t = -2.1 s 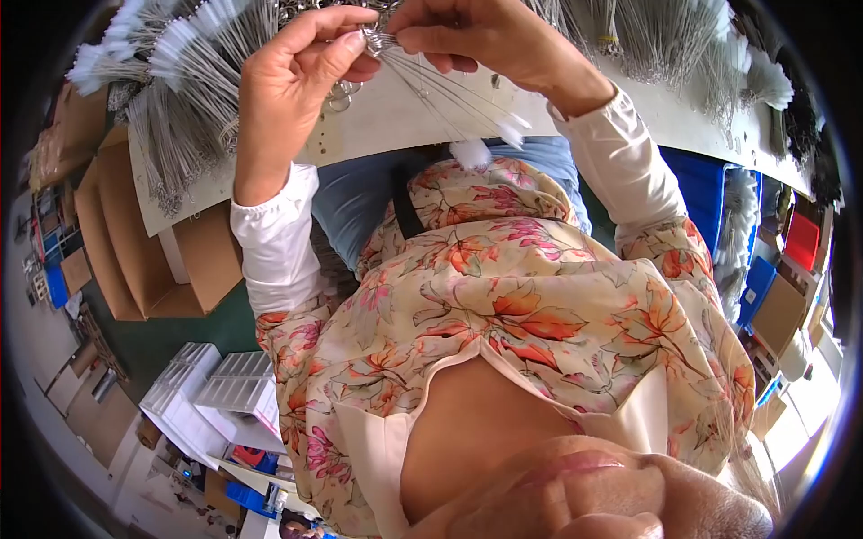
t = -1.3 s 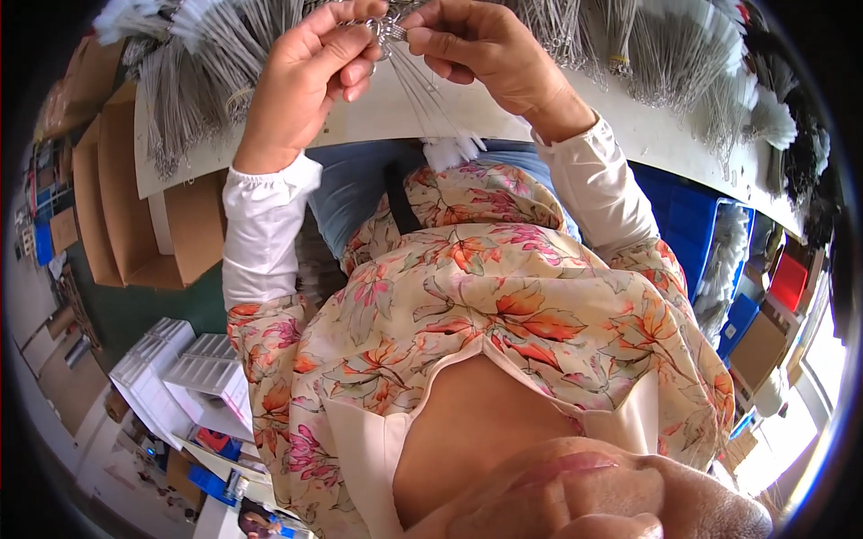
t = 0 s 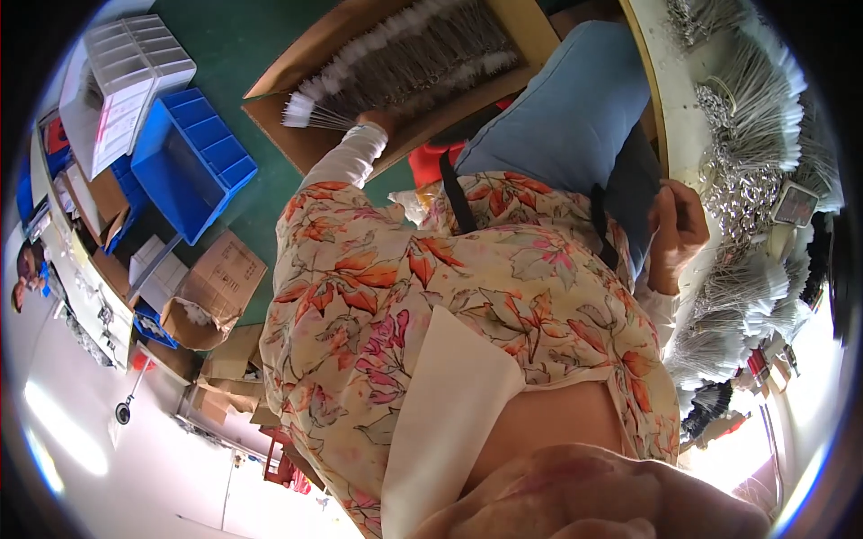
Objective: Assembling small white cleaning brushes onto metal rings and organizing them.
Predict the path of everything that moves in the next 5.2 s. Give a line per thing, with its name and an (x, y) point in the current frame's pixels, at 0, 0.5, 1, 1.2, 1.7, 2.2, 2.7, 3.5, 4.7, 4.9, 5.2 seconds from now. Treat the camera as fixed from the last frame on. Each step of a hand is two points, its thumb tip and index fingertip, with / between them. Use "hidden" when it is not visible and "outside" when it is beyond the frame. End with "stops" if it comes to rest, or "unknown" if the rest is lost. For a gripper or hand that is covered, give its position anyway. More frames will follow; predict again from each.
left hand: (392, 123)/(388, 122) (379, 130)/(379, 132) (347, 106)/(335, 103) (361, 113)/(340, 109) (371, 93)/(340, 90) (356, 123)/(331, 127) (365, 121)/(351, 123) (384, 73)/(374, 68) (434, 61)/(437, 37) (446, 56)/(452, 35) (444, 51)/(442, 50)
right hand: (662, 189)/(661, 181) (679, 197)/(675, 191) (696, 211)/(692, 204) (699, 215)/(695, 208) (710, 230)/(708, 222) (697, 221)/(697, 210) (718, 242)/(715, 231) (679, 213)/(676, 207) (680, 243)/(668, 242) (659, 218)/(656, 211) (641, 178)/(636, 165)

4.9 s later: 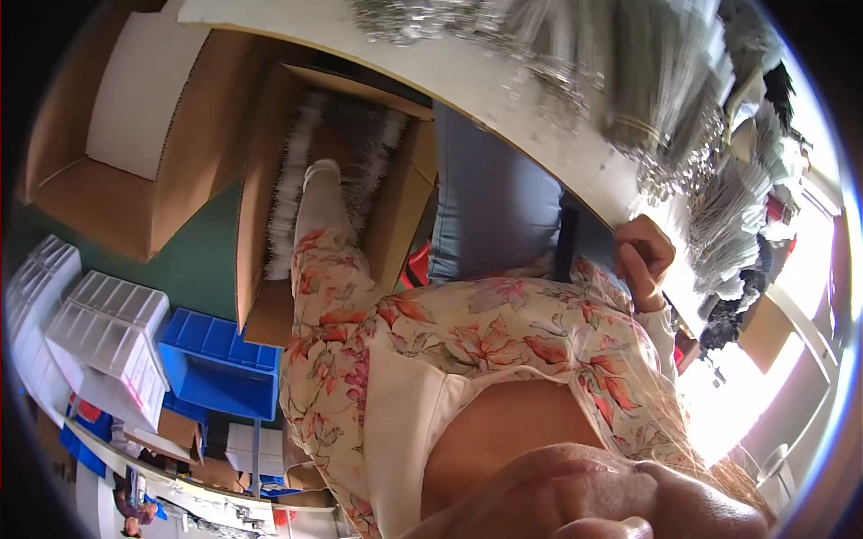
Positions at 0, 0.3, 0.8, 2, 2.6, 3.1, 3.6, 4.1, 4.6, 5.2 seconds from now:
left hand: (350, 145)/(339, 122) (348, 150)/(344, 147) unknown
right hand: (624, 245)/(619, 237) (594, 219)/(584, 210) (788, 387)/(779, 400) (710, 56)/(709, 59) (723, 90)/(723, 92) (766, 128)/(766, 128) (728, 176)/(731, 171) (774, 201)/(778, 201) (792, 186)/(782, 174) (727, 200)/(722, 191)

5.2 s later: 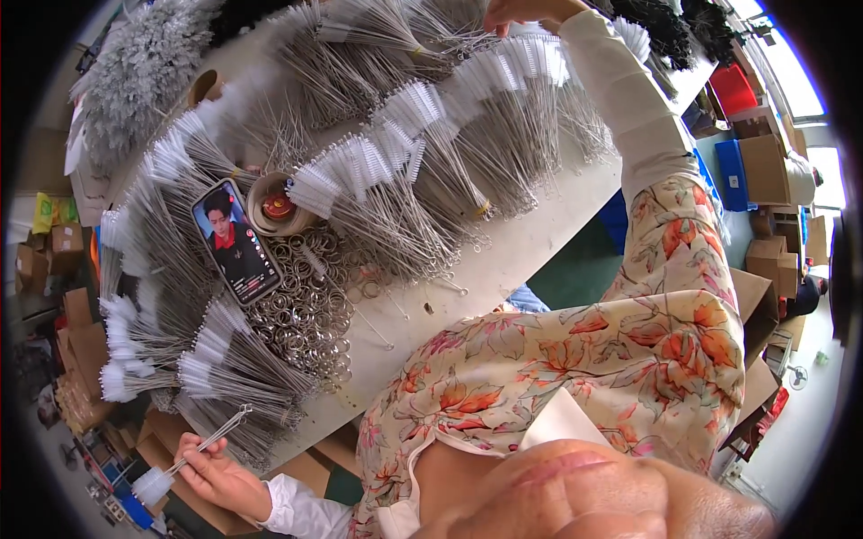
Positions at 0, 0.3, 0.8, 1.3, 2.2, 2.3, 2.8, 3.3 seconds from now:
bunch of white wire brushes: (191, 455) (195, 455) (202, 444) (202, 435) (209, 437) stops
left hand: (185, 452)/(195, 443) (192, 450)/(197, 440) (200, 440)/(205, 431) (201, 430)/(206, 421) (209, 433)/(212, 422) stops
right hand: (497, 17)/(485, 21) (492, 37)/(492, 37) (515, 37)/(514, 37) (508, 36)/(503, 38) outside outside (448, 22)/(430, 2) outside

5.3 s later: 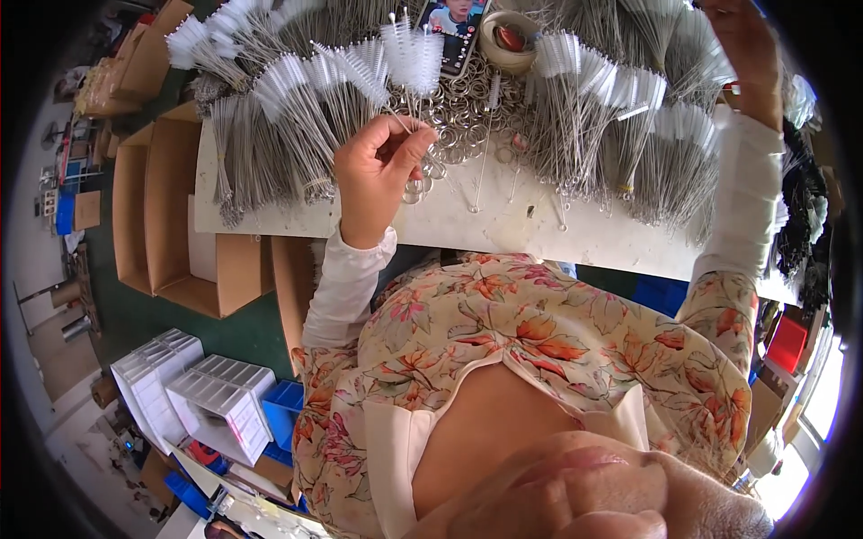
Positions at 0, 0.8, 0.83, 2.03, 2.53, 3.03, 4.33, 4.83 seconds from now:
bunch of white wire brushes: (411, 101) (476, 85) (480, 80) hidden hidden (592, 238) (498, 210) (539, 234)
left hand: (426, 134)/(422, 135) (494, 139)/(499, 99) (508, 159)/(518, 119) (568, 246)/(580, 219) (524, 274)/(529, 257) (451, 186)/(445, 177) (466, 181)/(477, 164) (471, 193)/(481, 179)

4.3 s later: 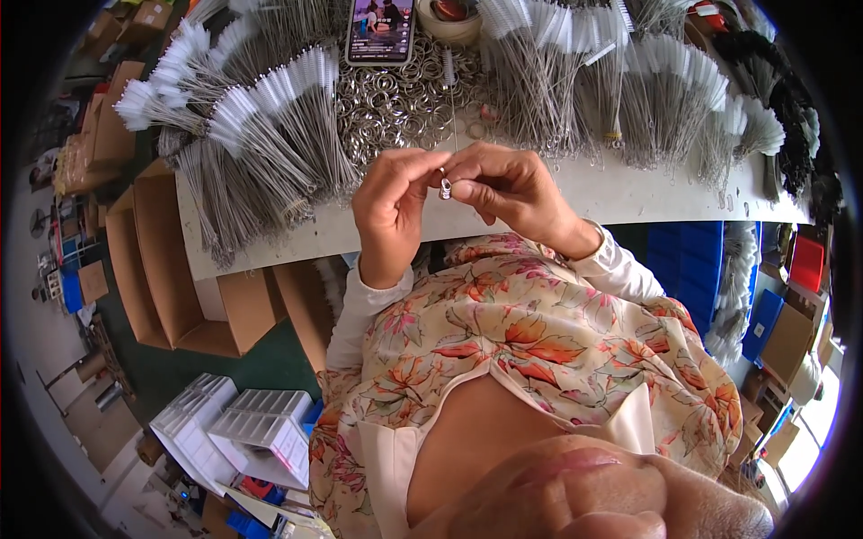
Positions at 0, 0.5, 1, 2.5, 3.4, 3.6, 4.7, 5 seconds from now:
bunch of white wire brushes: (465, 187) (512, 201) (468, 182) (499, 200) stops
metal ring: (444, 177) (438, 184) (428, 179) stops
small bunch of white wire brushes: hidden hidden hidden hidden (623, 88) (524, 107) (536, 101) (535, 106)
left hand: (428, 167)/(434, 147) (434, 177)/(441, 161) (428, 193)/(424, 152) (216, 197)/(213, 200) (308, 126)/(327, 124) (475, 144)/(481, 140) (463, 174)/(467, 155) (469, 181)/(473, 170)
right hand: (458, 189)/(450, 190) (463, 213)/(457, 204) (471, 189)/(460, 184) (456, 135)/(458, 117) (603, 107)/(591, 87) (502, 116)/(498, 112) (506, 94)/(487, 126) (509, 99)/(490, 128)

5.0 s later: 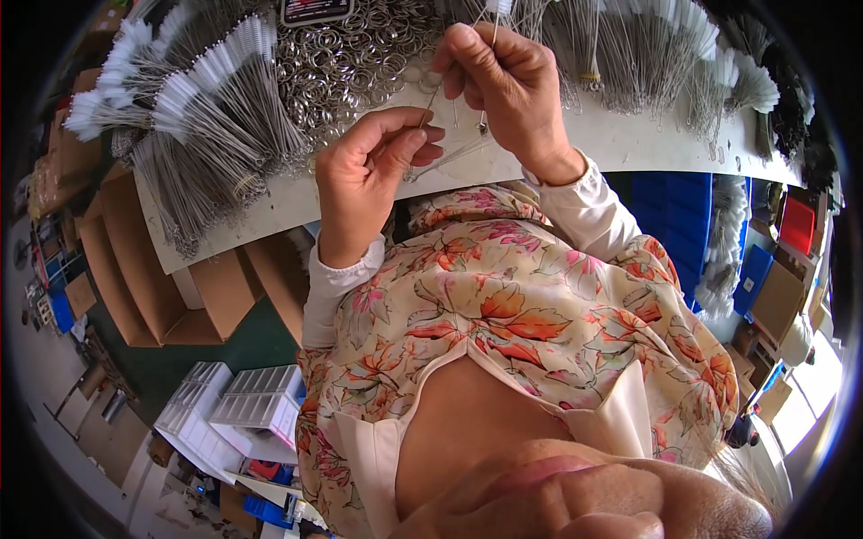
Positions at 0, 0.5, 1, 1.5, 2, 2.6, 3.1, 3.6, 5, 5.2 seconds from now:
small bunch of white wire brushes: (491, 40) (488, 70) (452, 69) (458, 71) (510, 62) (485, 62) (619, 1) hidden hidden hidden
bunch of thin white brushes: hidden hidden hidden hidden hidden hidden hidden hidden (445, 150) (413, 85)
left hand: (420, 131)/(425, 119) (417, 127)/(420, 113) (398, 124)/(426, 119) (437, 139)/(447, 130) (431, 124)/(435, 116) (418, 111)/(429, 98) (237, 104)/(233, 107) (164, 115)/(165, 97) (445, 120)/(452, 89) (391, 119)/(224, 17)
right hand: (456, 33)/(438, 69) (437, 72)/(445, 82) (489, 7)/(466, 45) (479, 16)/(458, 60) (485, 40)/(464, 71) (445, 64)/(448, 69) (619, 7)/(625, 2) (709, 37)/(699, 43) (472, 24)/(448, 26) (445, 85)/(423, 88)

